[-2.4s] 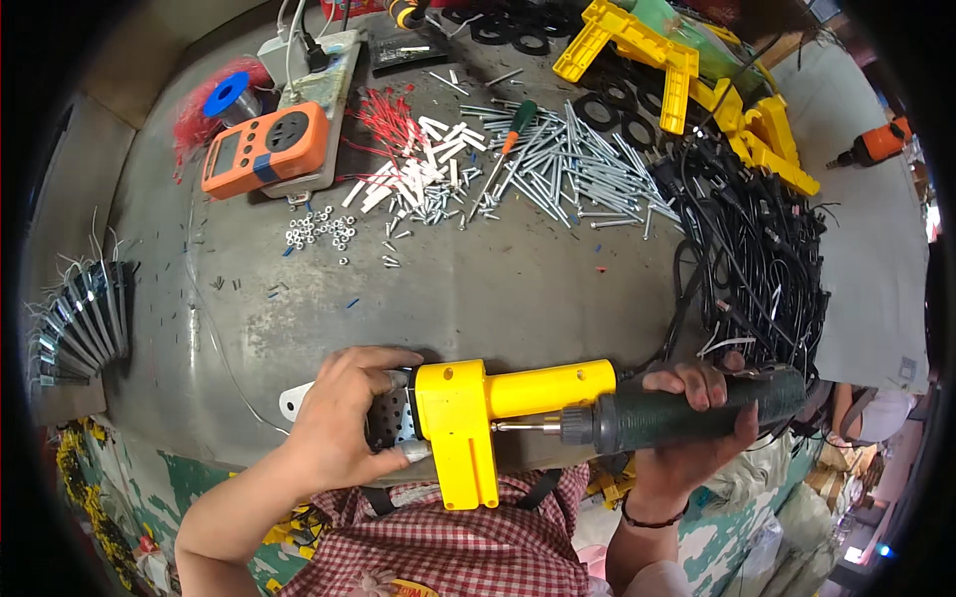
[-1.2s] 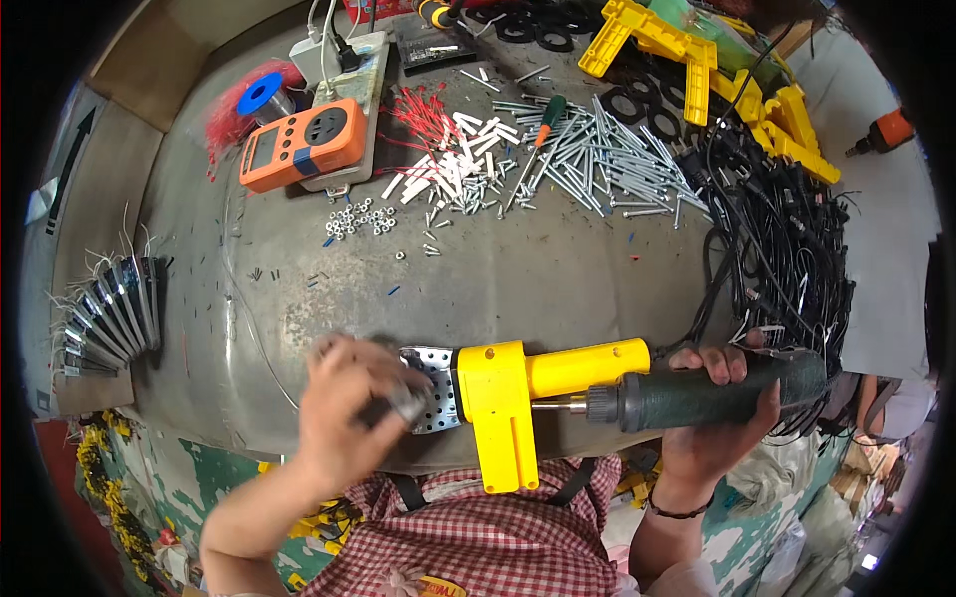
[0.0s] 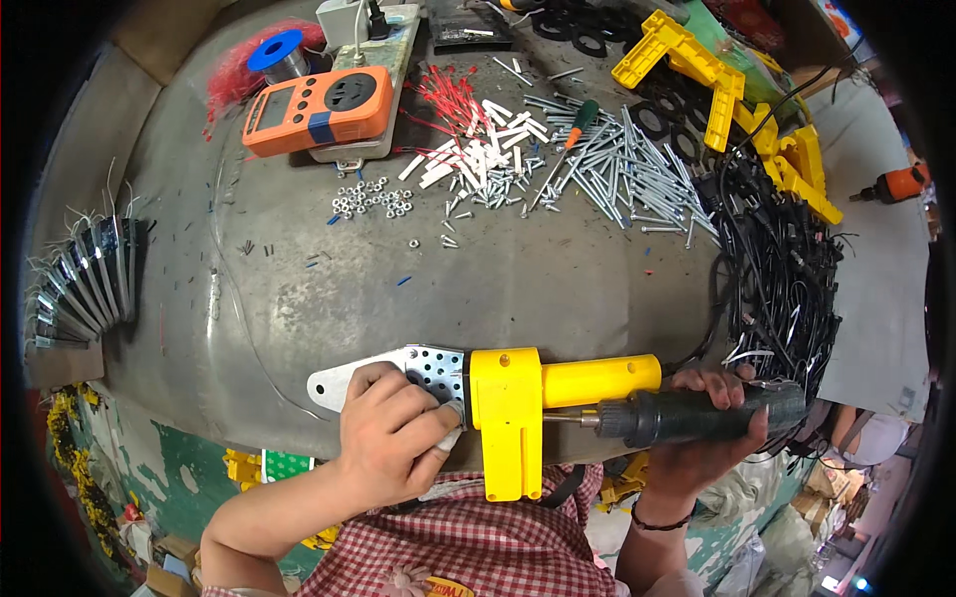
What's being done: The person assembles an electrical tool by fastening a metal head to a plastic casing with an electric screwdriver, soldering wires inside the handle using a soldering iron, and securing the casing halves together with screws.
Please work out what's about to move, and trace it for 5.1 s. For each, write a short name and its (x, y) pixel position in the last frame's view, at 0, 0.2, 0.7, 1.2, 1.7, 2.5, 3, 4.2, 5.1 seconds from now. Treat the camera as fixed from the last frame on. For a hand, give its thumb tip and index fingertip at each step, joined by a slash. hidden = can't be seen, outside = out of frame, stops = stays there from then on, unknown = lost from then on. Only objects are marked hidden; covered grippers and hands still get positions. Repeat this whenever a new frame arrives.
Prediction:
assembled yellow welding tool with cord: (503, 391) (502, 389) (470, 384) (160, 310) (177, 301) (177, 301) (177, 301) (136, 280) (250, 495)
dark green electric screwdriver: (690, 416) (697, 422) (822, 290) stops
green sticker sheet: (287, 466) (287, 466) (287, 466) (287, 466) (287, 466) (318, 460) (295, 466) (284, 468) (284, 468)
left hand: (446, 434)/(451, 420) (447, 440)/(454, 422) (424, 433)/(422, 362) (160, 362)/(163, 349) (199, 442)/(183, 422) (338, 493)/(328, 458) (334, 497)/(318, 468) (207, 228)/(201, 154) (310, 497)/(302, 491)
right hand: (766, 410)/(753, 372) (766, 417)/(754, 381) (775, 250)/(784, 234) (375, 95)/(382, 77) (360, 35)/(365, 20) (352, 114)/(340, 52) (340, 486)/(320, 471) (384, 125)/(356, 101) (643, 163)/(645, 149)

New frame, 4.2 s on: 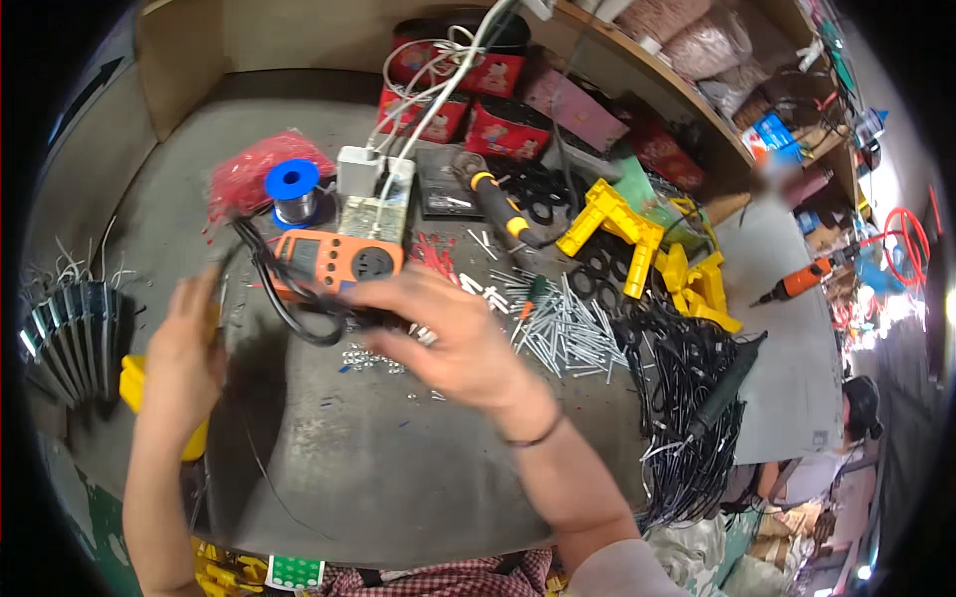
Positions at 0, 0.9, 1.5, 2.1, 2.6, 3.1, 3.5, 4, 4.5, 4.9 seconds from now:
assembled yellow welding tool with cord: (161, 400) (203, 590) hidden hidden hidden hidden hidden hidden hidden hidden
perforated metal heating head: hidden hidden (156, 424) (418, 520) (417, 527) (430, 518) (467, 523) stops
black ring gasket: hidden (586, 332) (529, 479) (546, 495) (508, 526) (499, 523) (506, 519) (517, 513) hidden hidden
yellow plastic casing half: (635, 234) (635, 234) (635, 234) (635, 234) (635, 234) (640, 239) (510, 471) (438, 432) (463, 462) (446, 458)
long silver screw: hidden hidden hidden hidden hidden hidden hidden (545, 444) (530, 471) hidden
long silver screw: hidden hidden hidden hidden hidden hidden hidden (546, 468) (528, 499) (517, 496)
left hand: (205, 345)/(208, 269) outside/(256, 591) (164, 450)/(144, 449) (479, 526)/(486, 507) (455, 543)/(464, 492) (482, 536)/(487, 484) (491, 505)/(484, 463) (439, 481)/(420, 430) (466, 509)/(444, 451) (458, 489)/(436, 459)
right hand: (405, 313)/(387, 290) (575, 325)/(579, 314) (538, 495)/(531, 464) (542, 508)/(550, 468) (470, 535)/(504, 451) (646, 268)/(647, 270) (583, 426)/(574, 409) (554, 446)/(553, 423) (544, 476)/(532, 459) (545, 473)/(543, 455)

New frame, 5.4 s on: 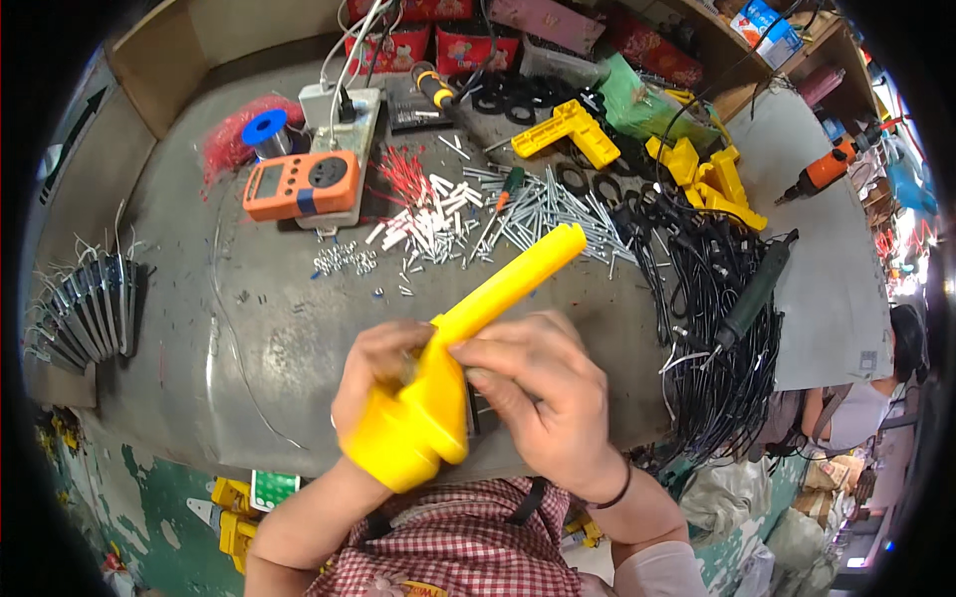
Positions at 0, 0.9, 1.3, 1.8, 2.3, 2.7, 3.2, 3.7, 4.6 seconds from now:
dark green electric screwdriver: (754, 293) (754, 293) (767, 316) (678, 369) (643, 379) (632, 378) (636, 380) (640, 377) (651, 365)
perforated metal heating head: (410, 415) (391, 416) (378, 424) (387, 426) (388, 424) (390, 424) (392, 432) (389, 430) (377, 415)
yellow plastic casing half: (441, 373) (495, 386) (482, 411) (484, 417) (490, 411) (479, 410) (476, 413) (474, 415) (481, 403)
left hand: (448, 382)/(412, 359) (466, 443)/(455, 370) (440, 459)/(435, 383) (441, 469)/(449, 391) (453, 469)/(454, 386) (362, 308)/(376, 287) (403, 417)/(398, 400) (409, 418)/(399, 409) (437, 428)/(432, 399)
right hand: (477, 380)/(465, 359) (548, 406)/(544, 366) (731, 325)/(763, 312) (720, 350)/(697, 323) (691, 365)/(677, 335) (685, 360)/(665, 330) (683, 360)/(664, 333) (692, 362)/(674, 331) (705, 348)/(686, 308)

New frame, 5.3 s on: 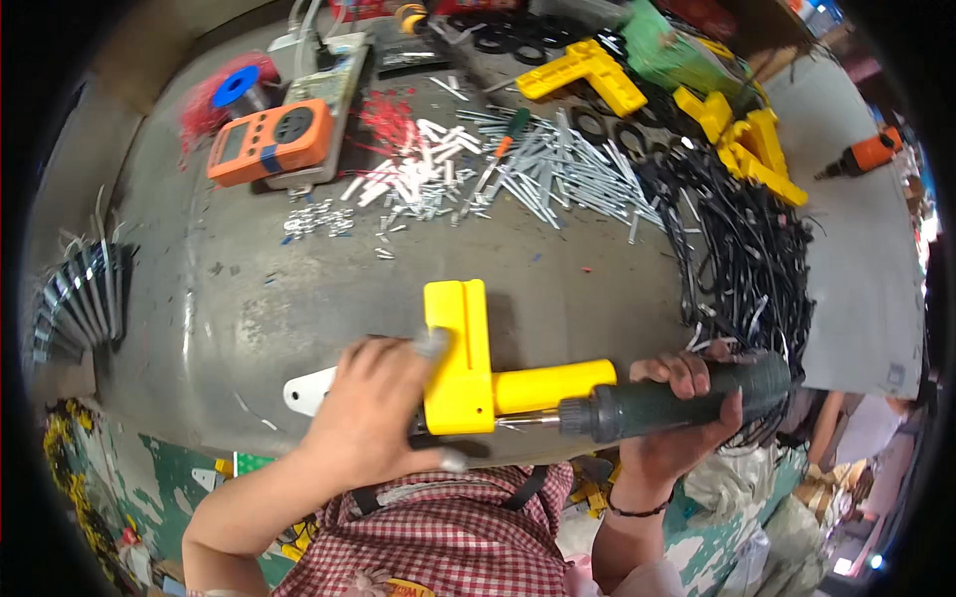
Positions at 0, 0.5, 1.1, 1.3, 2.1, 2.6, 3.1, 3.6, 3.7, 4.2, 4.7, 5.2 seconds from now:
dark green electric screwdriver: (672, 404) (668, 401) (664, 401) (664, 402) (661, 413) (670, 402) (714, 351) (795, 278) stops
perforated metal heating head: (351, 394) (364, 401) (364, 401) (368, 398) (355, 393) (355, 389) (341, 384) (313, 405) (333, 411) stops
black ring gasket: (427, 401) (424, 399) (424, 399) (418, 399) (411, 400) (416, 394) (403, 400) (386, 406) stops
yellow plastic casing half: (466, 381) (463, 383) (463, 383) (460, 382) (454, 382) (454, 379) (444, 368) (452, 414) (435, 414) stops
black power cord: hidden hidden hidden hidden hidden (684, 260) (684, 260) (677, 244) (702, 248) (661, 293) (654, 285) (662, 290)
left hand: (446, 450)/(438, 341) (282, 250)/(275, 218) (294, 290)/(303, 274) (372, 413)/(356, 401) (399, 443)/(389, 435) (405, 442)/(406, 423) (375, 432)/(368, 406) (303, 399)/(314, 375) (332, 381)/(333, 341) (476, 407)/(502, 379) (343, 208)/(344, 183) (406, 318)/(401, 300)
right hand: (739, 392)/(724, 338) (727, 395)/(715, 335) (727, 391)/(711, 332) (727, 392)/(710, 335) (733, 405)/(721, 355) (726, 394)/(709, 355) (755, 331)/(718, 305) (678, 271)/(693, 271) (704, 277)/(704, 279) (715, 258)/(767, 231) (467, 290)/(458, 282) (480, 293)/(477, 286)

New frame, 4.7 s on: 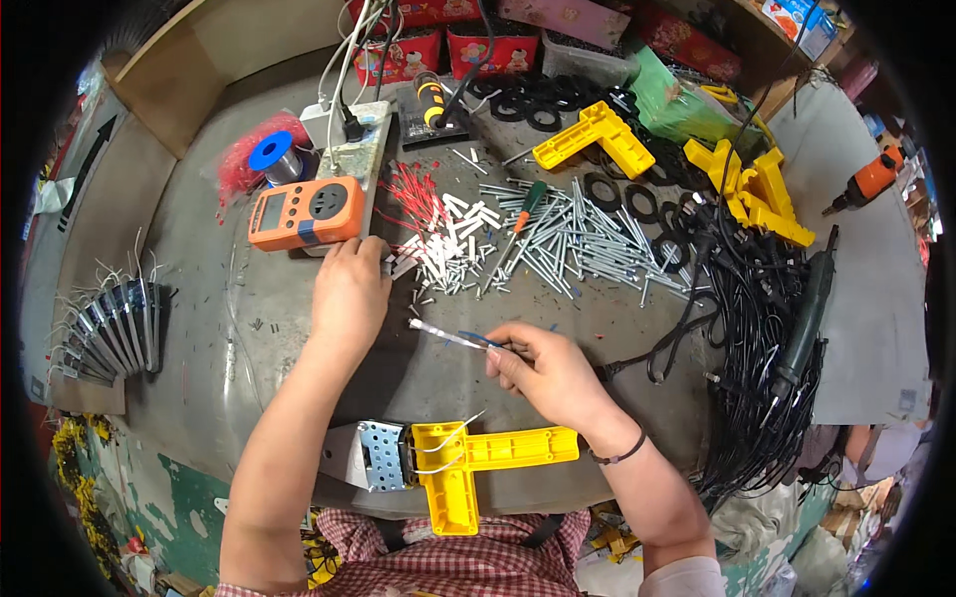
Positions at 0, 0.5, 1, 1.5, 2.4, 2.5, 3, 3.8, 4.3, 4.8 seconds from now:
white insulating sleeve: hidden (431, 367) (426, 389) (420, 413) (476, 397) (482, 395) (483, 364) (494, 441) (500, 458) (483, 446)
left hand: (379, 275)/(379, 253) (436, 381)/(432, 365) (320, 513)/(335, 499) (424, 429)/(414, 404) (473, 422)/(476, 408) (468, 403)/(469, 386) (391, 299)/(389, 282) (461, 412)/(459, 384) (446, 421)/(460, 398) (464, 427)/(462, 410)
right hand: (491, 355)/(483, 347) (501, 362)/(499, 354) (510, 345)/(494, 355) (483, 410)/(480, 391) (495, 428)/(485, 341) (514, 408)/(507, 337) (517, 374)/(508, 375) (510, 422)/(506, 405) (502, 429)/(501, 418) (497, 422)/(500, 405)

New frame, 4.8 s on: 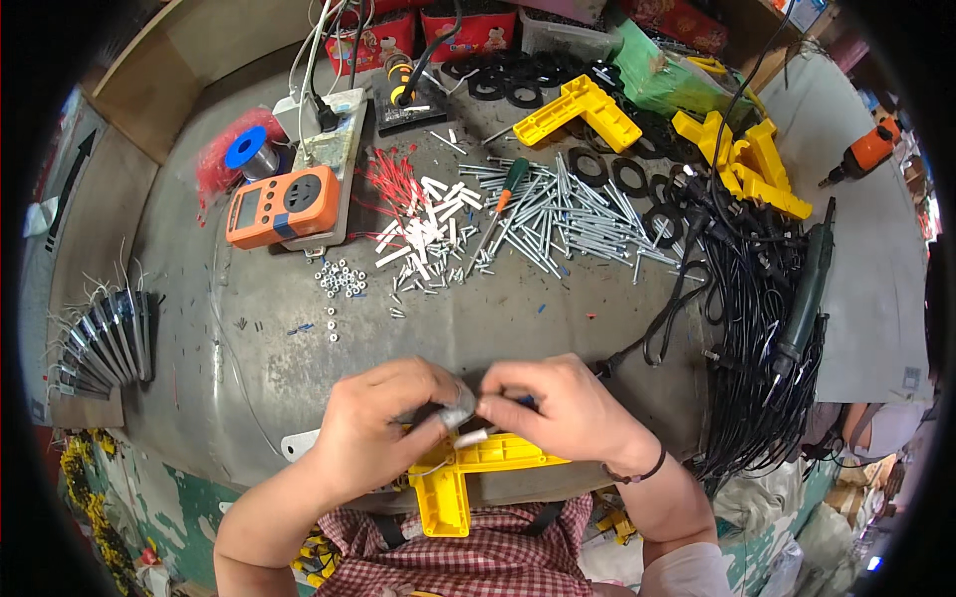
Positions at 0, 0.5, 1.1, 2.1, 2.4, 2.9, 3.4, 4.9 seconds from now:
black power cord: (660, 325) (672, 322) (651, 323) (667, 321) (676, 333) (650, 340) (632, 346) (620, 345)
white insulating sleeve: (452, 399) (453, 398) (476, 388) hidden hidden hidden hidden hidden
thin red wire: hidden hidden hidden hidden (458, 330) (437, 384) (437, 425) (435, 418)
left hand: (451, 419)/(447, 402) (426, 409)/(429, 384) (451, 404)/(457, 387) (357, 255)/(366, 228) (423, 359)/(423, 333) (419, 404)/(417, 379) (418, 446)/(413, 422) (432, 435)/(415, 395)
right hand: (485, 412)/(489, 394) (482, 398)/(479, 370) (494, 403)/(494, 379) (488, 351)/(487, 343) (472, 353)/(473, 332) (468, 389)/(473, 372) (470, 421)/(476, 408) (454, 411)/(459, 404)

